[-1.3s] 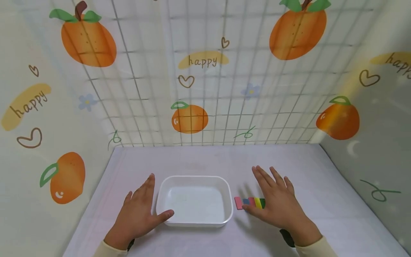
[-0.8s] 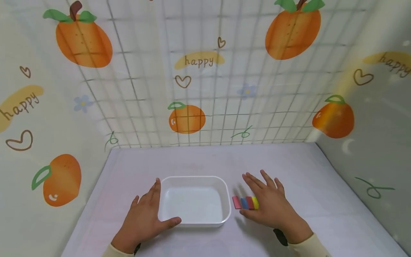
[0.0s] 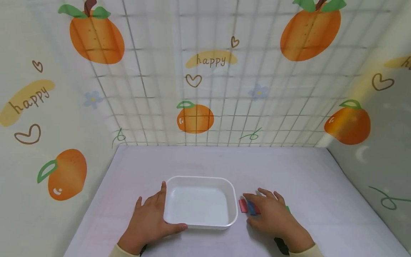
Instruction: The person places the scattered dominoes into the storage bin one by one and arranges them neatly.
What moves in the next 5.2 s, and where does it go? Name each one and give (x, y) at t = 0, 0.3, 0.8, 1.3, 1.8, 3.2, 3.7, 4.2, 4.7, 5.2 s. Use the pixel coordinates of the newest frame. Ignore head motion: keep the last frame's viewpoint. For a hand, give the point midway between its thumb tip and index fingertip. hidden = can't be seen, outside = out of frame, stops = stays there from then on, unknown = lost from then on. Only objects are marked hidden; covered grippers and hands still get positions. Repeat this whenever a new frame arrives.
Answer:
blue domino: (251, 208) (251, 207) (251, 207) (252, 206) (251, 207) (248, 196) (245, 186) (230, 179) (206, 174) (186, 176)
right hand: (258, 203) (258, 202) (258, 203) (258, 204) (260, 203) (256, 190) (252, 179) (238, 175) (216, 170) (197, 172)

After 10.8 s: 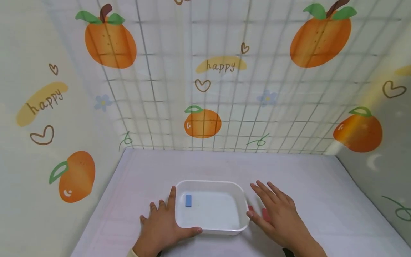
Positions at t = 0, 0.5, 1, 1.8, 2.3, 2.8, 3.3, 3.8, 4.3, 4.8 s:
right hand: (261, 196) (263, 194) (262, 200) (261, 207) (261, 210) (261, 211) (260, 211) (260, 209) (260, 206) (261, 205)

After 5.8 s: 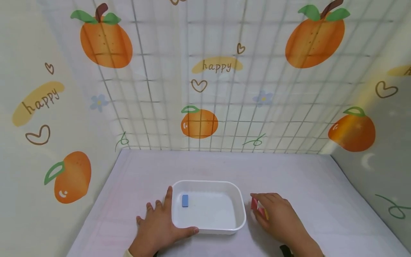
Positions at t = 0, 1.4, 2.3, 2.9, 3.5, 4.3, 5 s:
pink domino: (254, 203) (219, 170) (194, 174) (192, 179) (186, 194) (190, 199) (189, 200)
right hand: (263, 200) (230, 169) (206, 171) (204, 177) (198, 190) (202, 194) (201, 196)

